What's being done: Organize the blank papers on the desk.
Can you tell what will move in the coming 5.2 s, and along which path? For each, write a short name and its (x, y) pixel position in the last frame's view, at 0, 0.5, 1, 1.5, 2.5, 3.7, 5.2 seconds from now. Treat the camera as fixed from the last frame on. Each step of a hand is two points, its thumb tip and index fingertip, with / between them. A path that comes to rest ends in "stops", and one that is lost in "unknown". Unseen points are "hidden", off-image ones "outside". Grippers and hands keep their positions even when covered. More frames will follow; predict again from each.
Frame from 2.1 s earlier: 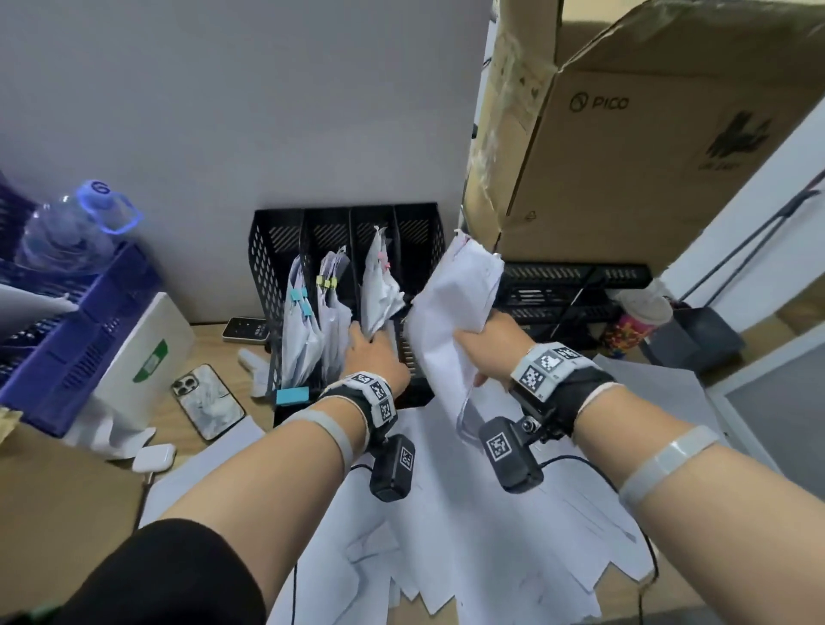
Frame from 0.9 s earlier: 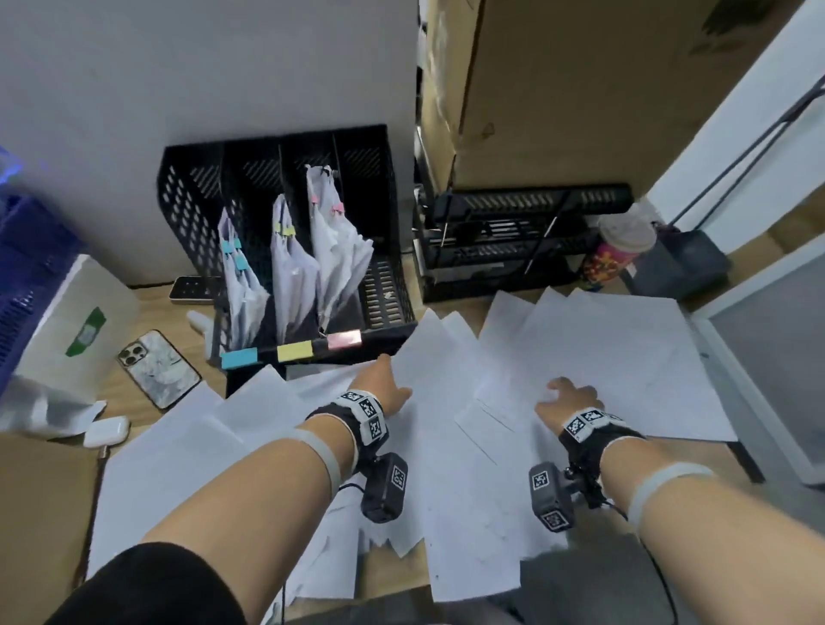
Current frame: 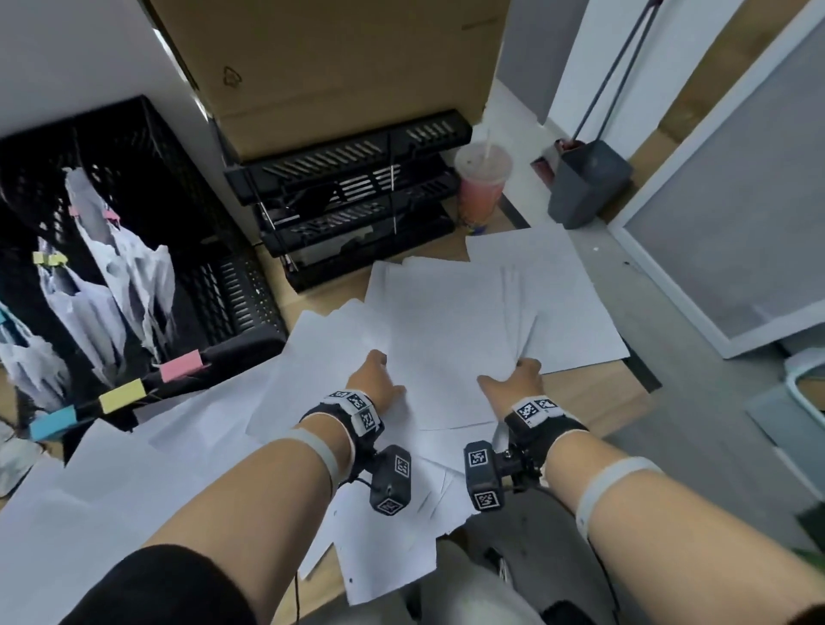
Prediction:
stack of blank white papers: (447, 341) (308, 289) (95, 505) (235, 445) (305, 437) (147, 566) (492, 321)
left hand: (398, 386)/(384, 364) (358, 347)/(359, 300) (334, 359)/(333, 339) (278, 427)/(263, 404) (312, 406)/(290, 413) (342, 364)/(331, 339) (433, 326)/(419, 332)
right hand: (486, 377)/(520, 368) (472, 350)/(468, 336) (430, 356)/(427, 344) (398, 369)/(392, 367) (445, 365)/(444, 372) (436, 395)/(439, 369) (547, 395)/(534, 402)

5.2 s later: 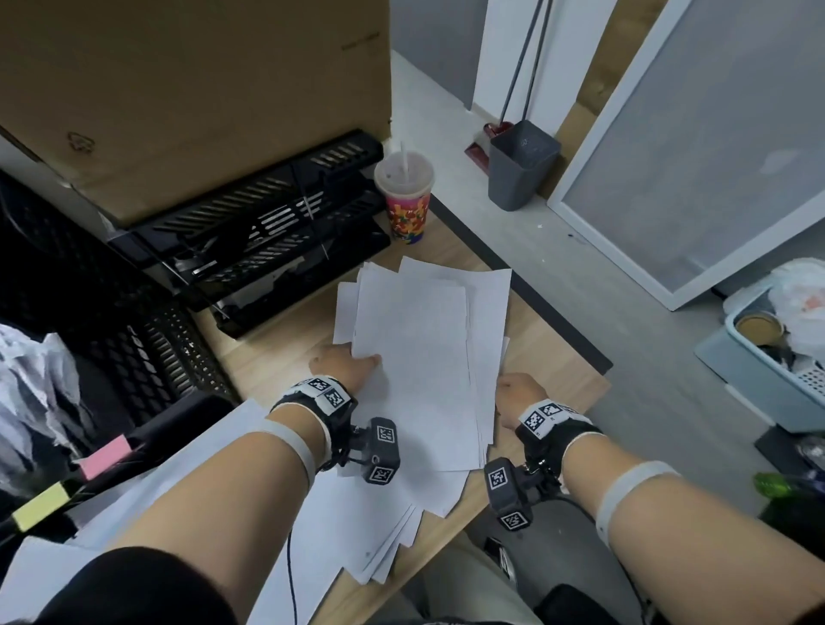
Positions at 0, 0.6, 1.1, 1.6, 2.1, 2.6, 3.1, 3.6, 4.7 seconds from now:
stack of blank white papers: (419, 367) (420, 368) (385, 302) (278, 157) (341, 343) (347, 325) (297, 193) (336, 264) (376, 478)
left hand: (381, 352)/(369, 358) (367, 372)/(348, 349) (339, 339)/(321, 305) (117, 214)/(137, 194) (250, 349)/(241, 343) (238, 321)/(241, 301) (196, 253)/(214, 247) (222, 282)/(239, 311) (319, 465)/(285, 425)
right hand: (506, 399)/(495, 408) (464, 396)/(469, 387) (457, 348)/(444, 311) (336, 232)/(359, 170) (383, 365)/(389, 363) (387, 350)/(400, 352) (335, 221)/(350, 203) (386, 321)/(399, 295) (416, 498)/(444, 480)

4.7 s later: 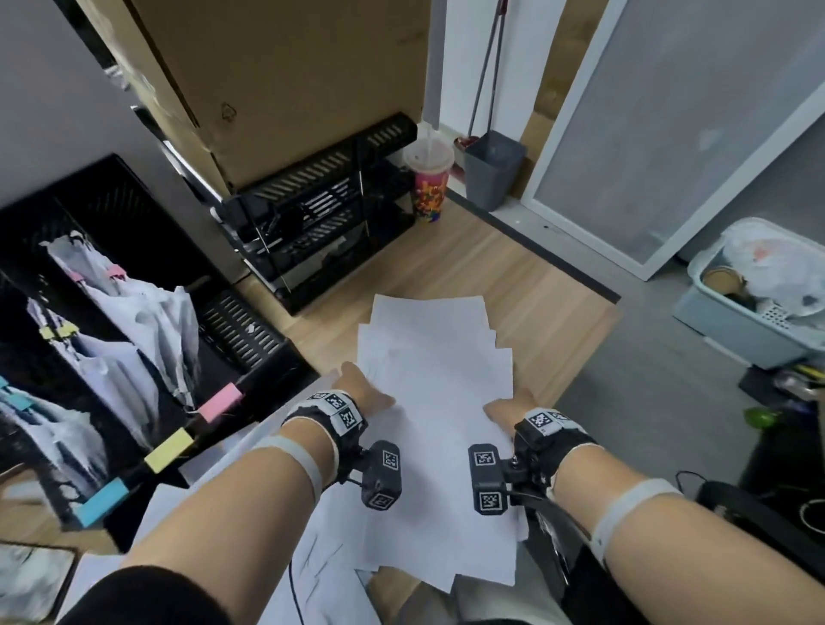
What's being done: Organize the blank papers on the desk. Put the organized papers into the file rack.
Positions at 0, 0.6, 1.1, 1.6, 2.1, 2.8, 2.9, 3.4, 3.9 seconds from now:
stack of blank white papers: (434, 425) (427, 325) (436, 271) (463, 307) (451, 287) (447, 273) (452, 291) (474, 318) (474, 318)
stack of blank white papers: (290, 554) (290, 554) (290, 554) (290, 554) (290, 554) (290, 554) (290, 554) (290, 554) outside
left hand: (397, 401)/(356, 378) (389, 331)/(375, 318) (402, 307)/(389, 265) (425, 306)/(411, 285) (414, 266)/(381, 257) (416, 265)/(408, 263) (414, 284)/(407, 271) (282, 401)/(283, 400) outside
right hand: (487, 414)/(502, 404) (480, 326)/(477, 311) (494, 302)/(492, 295) (518, 311)/(517, 283) (508, 282)/(524, 247) (511, 264)/(503, 254) (512, 257)/(498, 248) (388, 371)/(383, 359) (270, 530)/(273, 494)

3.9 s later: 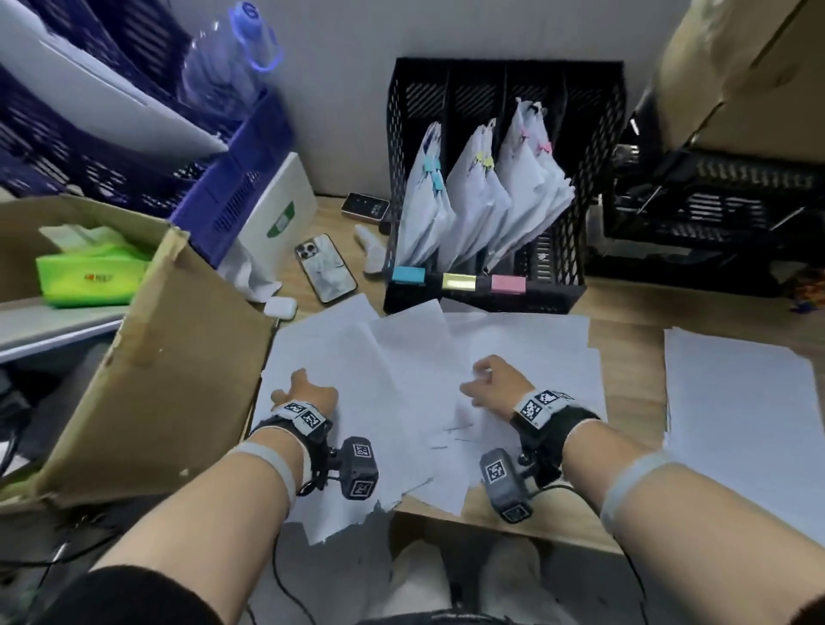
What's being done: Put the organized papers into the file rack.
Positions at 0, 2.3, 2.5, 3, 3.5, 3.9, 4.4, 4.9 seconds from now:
stack of blank white papers: (393, 399) (332, 426) (328, 430) (317, 437) (335, 424) (336, 420) (265, 448) (291, 469)
left hand: (327, 398)/(302, 376) (316, 408)/(312, 412) (311, 422)/(303, 423) (307, 419)/(305, 419) (356, 387)/(353, 410) (348, 418)/(339, 401) (305, 421)/(293, 408) (280, 431)/(283, 410)
right hand: (461, 387)/(473, 370) (405, 434)/(393, 430) (436, 459)/(427, 454) (443, 398)/(437, 399) (436, 458)/(428, 448) (475, 388)/(472, 394) (391, 439)/(379, 440) (435, 383)/(432, 373)

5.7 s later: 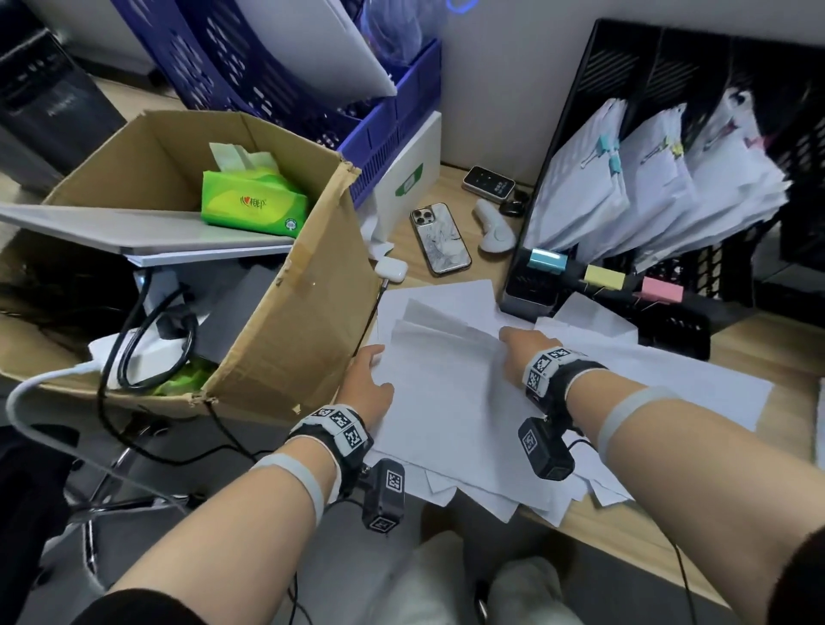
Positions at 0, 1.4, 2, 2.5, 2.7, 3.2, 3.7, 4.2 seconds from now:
stack of blank white papers: (458, 406) (453, 251) (510, 279) (600, 426) (609, 430) (613, 431) (642, 358) (624, 321)
left hand: (383, 385)/(380, 349) (381, 281)/(372, 243) (461, 267)/(458, 272) (536, 391)/(498, 364) (564, 403)/(507, 366) (566, 413)/(548, 393) (585, 350)/(580, 331) (554, 272)/(537, 268)
right hand: (516, 364)/(506, 353) (518, 279)/(523, 254) (596, 286)/(585, 280) (674, 399)/(661, 396) (678, 400)/(639, 365) (666, 391)/(654, 369) (707, 299)/(721, 307) (694, 255)/(763, 299)

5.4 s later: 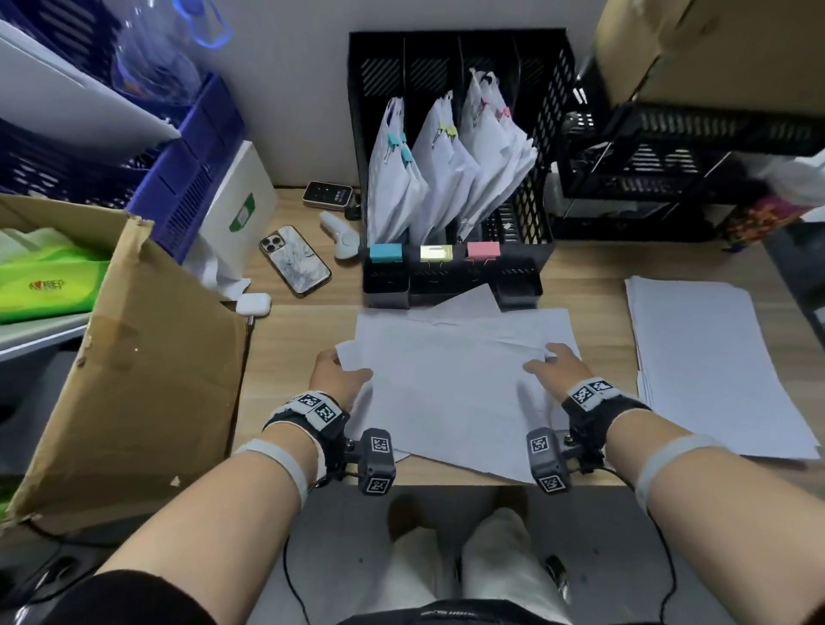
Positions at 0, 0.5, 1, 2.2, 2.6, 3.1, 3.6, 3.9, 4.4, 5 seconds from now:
stack of blank white papers: (451, 387) (470, 384) (470, 385) (512, 292) (520, 281) (527, 281) (534, 285) (534, 277) (489, 361) (478, 404)
left hand: (369, 373)/(357, 356) (400, 361)/(359, 340) (401, 361)/(390, 359) (477, 276)/(465, 263) (474, 251)/(467, 250) (493, 261)/(479, 254) (504, 262)/(489, 252) (510, 265)/(497, 250) (410, 349)/(399, 344) (411, 380)/(381, 352)
right hand: (527, 367)/(551, 350) (547, 371)/(572, 352) (534, 380)/(552, 342) (565, 313)/(578, 300) (590, 313)/(576, 300) (592, 310)/(585, 306) (590, 326)/(575, 312) (565, 318)/(566, 297) (548, 320)/(544, 324) (514, 350)/(492, 340)

